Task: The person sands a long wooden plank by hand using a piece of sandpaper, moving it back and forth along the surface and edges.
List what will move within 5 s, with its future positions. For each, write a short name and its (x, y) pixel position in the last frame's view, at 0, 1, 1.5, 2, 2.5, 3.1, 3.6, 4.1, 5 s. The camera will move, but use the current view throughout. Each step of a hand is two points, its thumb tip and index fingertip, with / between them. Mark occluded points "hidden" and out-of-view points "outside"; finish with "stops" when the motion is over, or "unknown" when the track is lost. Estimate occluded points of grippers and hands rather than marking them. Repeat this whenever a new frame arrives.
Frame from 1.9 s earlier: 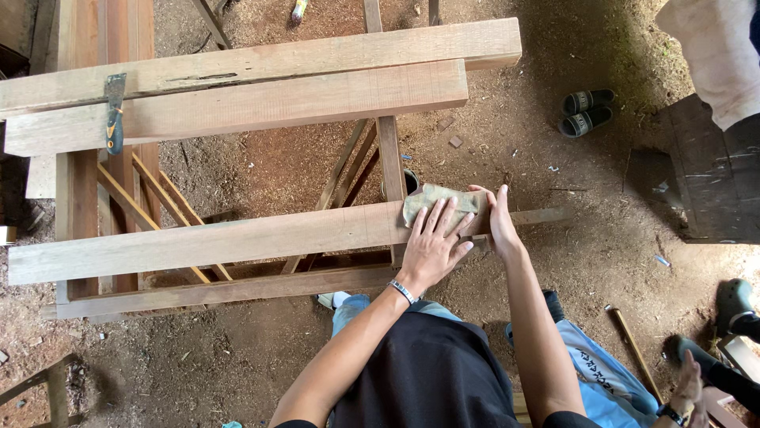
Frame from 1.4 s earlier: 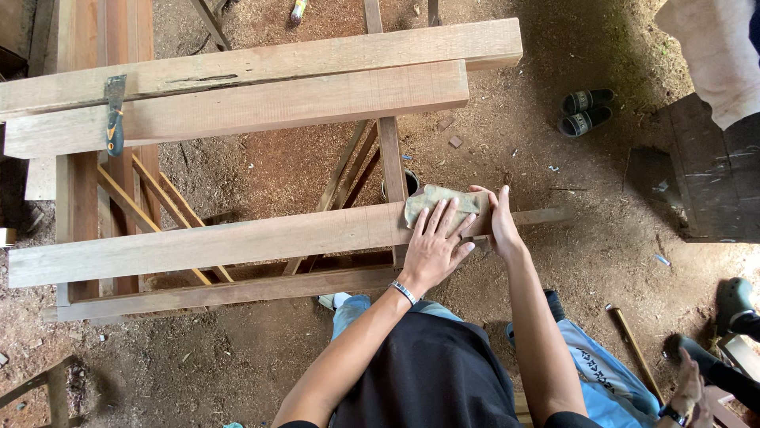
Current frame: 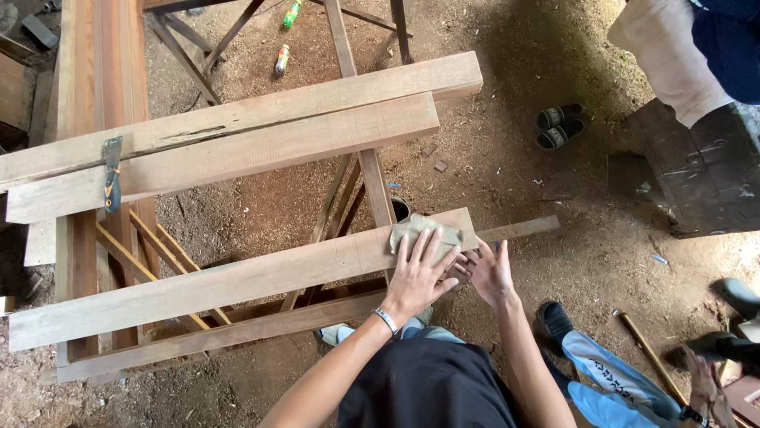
folded piece of sandpaper: (425, 237) (398, 260) (384, 249) (308, 244) (273, 241) (305, 227) (300, 231) (269, 253) (174, 260)
left hand: (458, 284)/(458, 246) (426, 294)/(409, 252) (244, 307)/(226, 281) (229, 270)/(216, 246) (230, 276)/(217, 251) (235, 270)/(224, 248) (233, 272)/(219, 251) (228, 302)/(217, 275) (85, 287)/(55, 282)
right hand: (507, 240)/(469, 234) (425, 251)/(420, 243) (354, 267)/(372, 233) (294, 264)/(294, 236) (250, 269)/(256, 234) (281, 256)/(285, 223) (280, 262)/(277, 229) (259, 274)/(255, 247) (163, 294)/(161, 260)

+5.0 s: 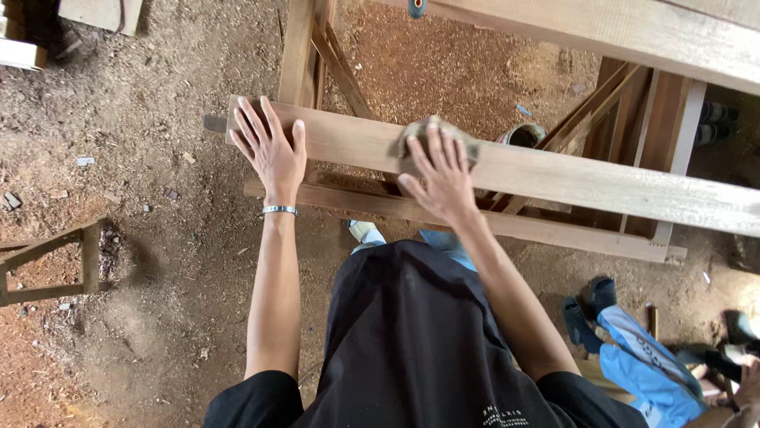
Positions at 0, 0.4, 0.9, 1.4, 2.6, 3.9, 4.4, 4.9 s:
folded piece of sandpaper: (438, 145) (442, 165) (404, 159) (384, 149) (376, 146) (313, 144) (299, 138) (306, 146)
left hand: (298, 122)/(259, 97) (298, 123)/(261, 99) (298, 125)/(260, 99) (300, 130)/(263, 105) (335, 166)/(301, 142) (254, 150)/(260, 135) (252, 153)/(264, 137) (259, 163)/(269, 144)
right hand: (404, 176)/(414, 137) (415, 192)/(415, 156) (378, 190)/(380, 150) (350, 187)/(365, 138) (348, 199)/(348, 147) (275, 187)/(287, 134) (263, 185)/(273, 131) (272, 191)/(281, 141)

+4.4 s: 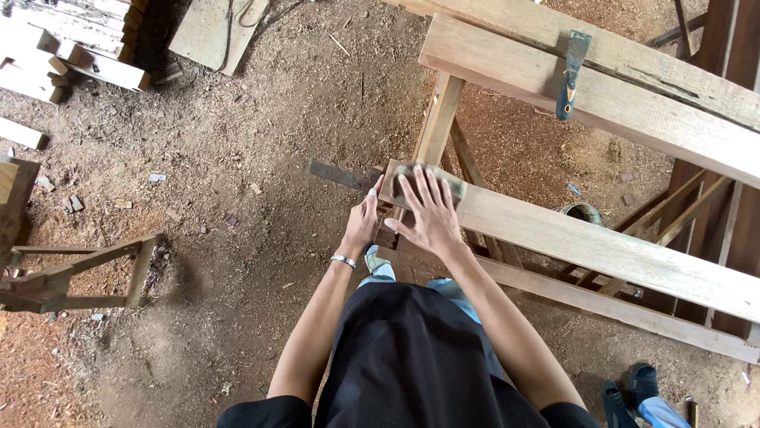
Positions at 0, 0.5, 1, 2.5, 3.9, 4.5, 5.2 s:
folded piece of sandpaper: (429, 185) (432, 194) (426, 193) (419, 184) (412, 199) (409, 185) (403, 189)
left hand: (374, 191)/(380, 176) (376, 200)/(380, 183) (393, 224)/(375, 190) (401, 239)/(374, 199) (399, 238)/(377, 198) (402, 238)/(367, 197) (399, 238)/(371, 201)
right hand: (386, 222)/(403, 175) (393, 229)/(406, 185) (390, 231)/(400, 184) (381, 220)/(391, 177) (380, 233)/(386, 192) (375, 221)/(381, 179) (371, 226)/(375, 186)

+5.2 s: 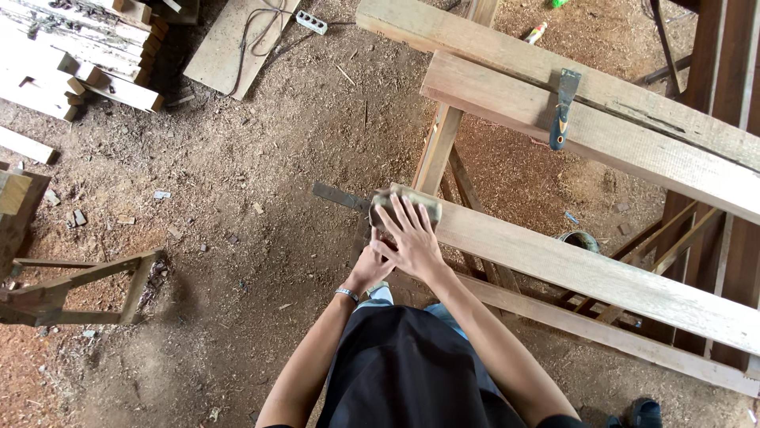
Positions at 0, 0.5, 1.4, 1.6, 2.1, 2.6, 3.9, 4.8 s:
folded piece of sandpaper: (406, 209) (415, 199) (425, 219) (419, 207) (420, 222) (415, 222) (423, 215) (428, 207)
right hand: (374, 243)/(380, 204) (376, 230)/(389, 190) (391, 251)/(399, 212) (385, 237)/(394, 199) (383, 254)/(393, 214) (378, 255)/(389, 213) (391, 245)/(399, 207) (391, 231)/(402, 195)

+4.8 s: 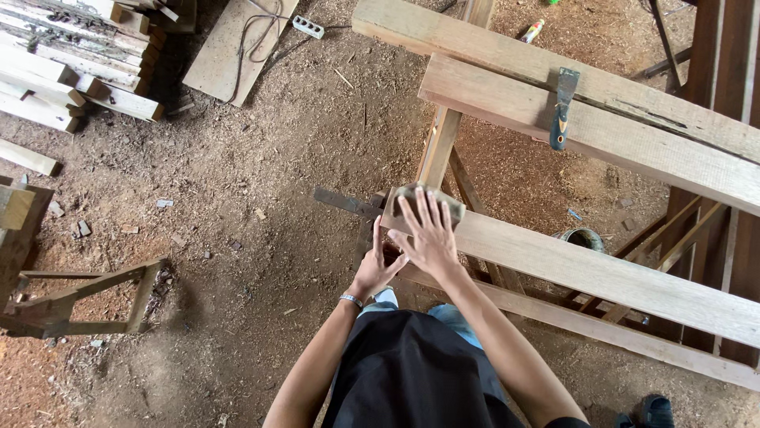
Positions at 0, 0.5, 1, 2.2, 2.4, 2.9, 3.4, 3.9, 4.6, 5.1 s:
folded piece of sandpaper: (427, 207) (428, 206) (434, 218) (450, 222) (438, 207) (469, 223) (477, 230) (483, 226) (517, 238) (517, 233)
left hand: (406, 258)/(371, 217) (406, 258)/(371, 217) (406, 258)/(374, 216) (409, 257)/(374, 217) (408, 258)/(373, 217) (408, 256)/(373, 217) (396, 246)/(365, 214) (456, 237)/(447, 206) (473, 239)/(467, 208) (465, 259)/(469, 208)
right hand: (392, 232)/(401, 196) (393, 235)/(402, 196) (400, 246)/(407, 207) (413, 245)/(422, 209) (399, 233)/(412, 195) (434, 246)/(442, 210) (442, 253)/(450, 217) (454, 248)/(460, 215) (492, 251)/(496, 223) (488, 244)/(499, 216)

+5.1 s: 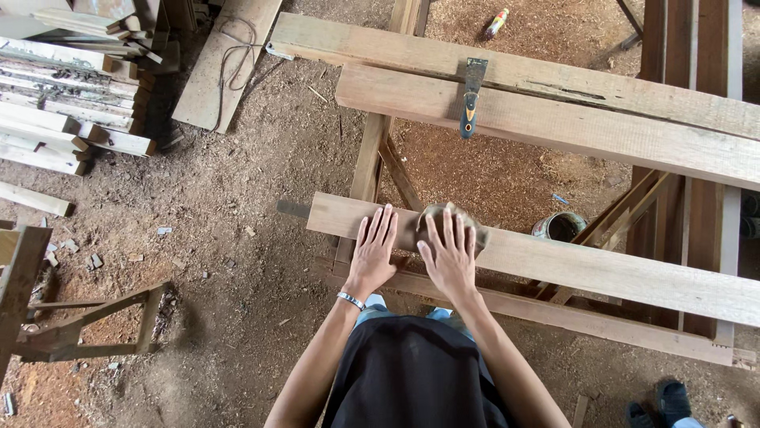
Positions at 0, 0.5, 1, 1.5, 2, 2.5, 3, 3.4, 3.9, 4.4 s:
folded piece of sandpaper: (451, 231) (476, 233) (481, 237) (519, 251) (516, 254) (518, 244) (556, 256) (545, 260) (576, 251) (599, 250)
left hand: (401, 261)/(394, 210) (392, 260)/(397, 212) (399, 259)/(398, 211) (461, 271)/(460, 217) (462, 272)/(466, 218) (450, 266)/(466, 219) (470, 274)/(470, 223) (491, 270)/(469, 222) (533, 253)/(528, 226) (536, 252)/(533, 226)
right hand: (423, 244)/(433, 215) (443, 240)/(458, 213) (449, 246)/(462, 218) (488, 266)/(494, 236) (485, 274)/(490, 242) (485, 260)/(497, 229) (521, 260)/(536, 233) (515, 278)/(522, 249) (542, 277)/(554, 241) (558, 276)/(572, 238)

